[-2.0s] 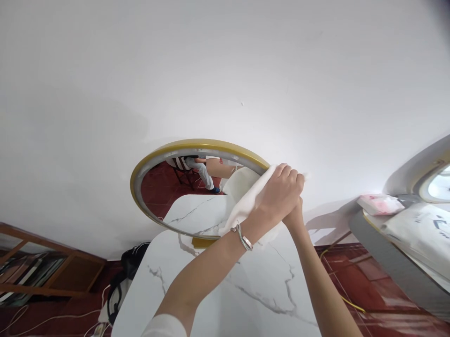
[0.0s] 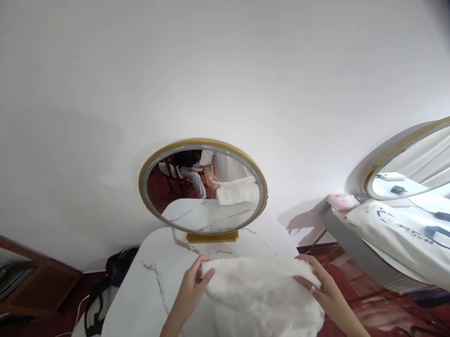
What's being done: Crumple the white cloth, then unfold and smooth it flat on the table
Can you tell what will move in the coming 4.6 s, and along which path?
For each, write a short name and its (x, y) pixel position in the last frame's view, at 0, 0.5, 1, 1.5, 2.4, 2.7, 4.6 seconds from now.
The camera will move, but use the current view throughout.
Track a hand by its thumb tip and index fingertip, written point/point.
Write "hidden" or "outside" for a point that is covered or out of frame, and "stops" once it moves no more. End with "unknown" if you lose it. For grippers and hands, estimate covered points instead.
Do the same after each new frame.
white cloth: (262, 295) (251, 287) (252, 288) (249, 286) (257, 268) (262, 278) (266, 265)
left hand: (216, 267)/(213, 267) (206, 267)/(205, 276) (210, 278)/(205, 284) (205, 272)/(203, 278) (203, 252)/(201, 258) (196, 275)/(194, 280) unknown
right hand: (296, 274)/(294, 260) (305, 273)/(306, 270) (296, 263)/(290, 271) (286, 263)/(282, 268) (306, 242)/(307, 242) (322, 271)/(328, 274) (258, 230)/(258, 223)

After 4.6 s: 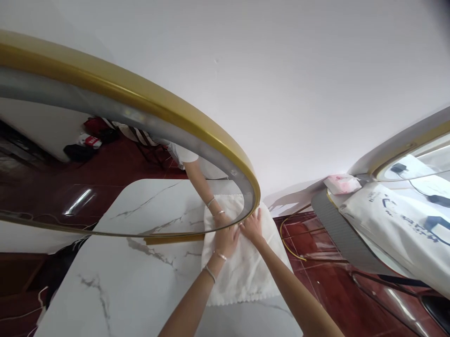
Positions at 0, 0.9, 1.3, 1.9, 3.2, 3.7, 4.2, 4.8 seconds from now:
white cloth: (245, 260) (250, 245) (248, 283) (251, 247) (236, 285) (237, 292) (229, 290) (182, 294)
right hand: (239, 219)/(240, 210) (258, 233)/(258, 218) (265, 301)/(267, 281) (265, 253)/(265, 237) (254, 310)/(255, 291) (254, 312)/(254, 294) (240, 313)/(240, 288) (189, 324)/(186, 299)

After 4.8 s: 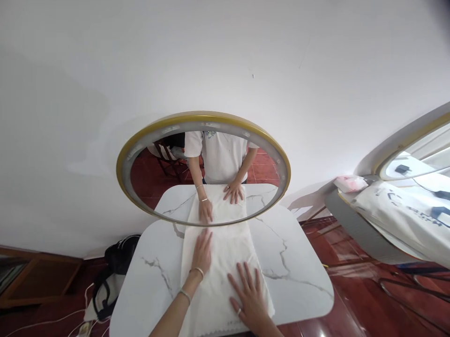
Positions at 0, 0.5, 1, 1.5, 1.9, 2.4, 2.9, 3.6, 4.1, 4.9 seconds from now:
white cloth: (224, 273) (214, 279) (201, 283) (202, 283) (175, 288) (174, 266) (164, 286) (171, 256) (160, 286) (220, 277)
left hand: (210, 245)/(213, 231) (232, 244)/(233, 228) (223, 245)/(230, 232) (229, 254)/(229, 235) (182, 255)/(184, 240) (174, 236)/(172, 223) (154, 281)/(156, 262) (165, 267)/(165, 249) (153, 303)/(153, 280) (194, 259)/(194, 252)
right hand: (232, 298)/(229, 276) (223, 313)/(223, 281) (206, 321)/(206, 288) (208, 325)/(208, 291) (177, 311)/(178, 284) (181, 235)/(185, 221) (173, 261)/(175, 252) (171, 269)/(169, 249) (156, 317)/(156, 284) (221, 294)/(220, 281)

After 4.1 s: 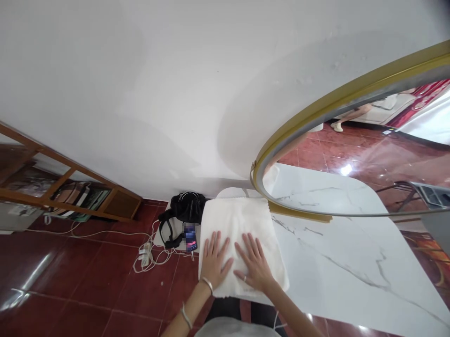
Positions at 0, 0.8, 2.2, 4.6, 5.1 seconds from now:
white cloth: (238, 245) (295, 255) outside (315, 196) (362, 172)
left hand: (230, 256)/(231, 238) (266, 231)/(264, 224) outside (270, 183)/(268, 171) (307, 153)/(318, 136)
right hand: (236, 268)/(236, 243) (297, 270)/(293, 258) outside/(448, 146) unknown

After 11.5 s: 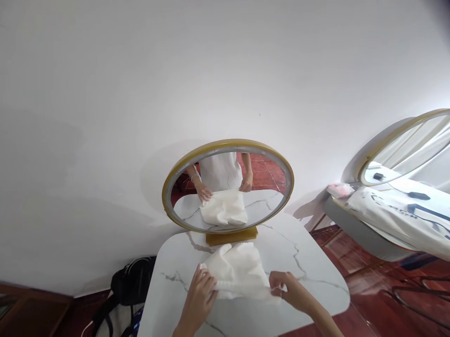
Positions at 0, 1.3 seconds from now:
white cloth: (238, 273) (237, 257)
left hand: (214, 287)/(216, 289) (197, 257)/(196, 261)
right hand: (277, 292)/(273, 291) (286, 248)/(283, 251)

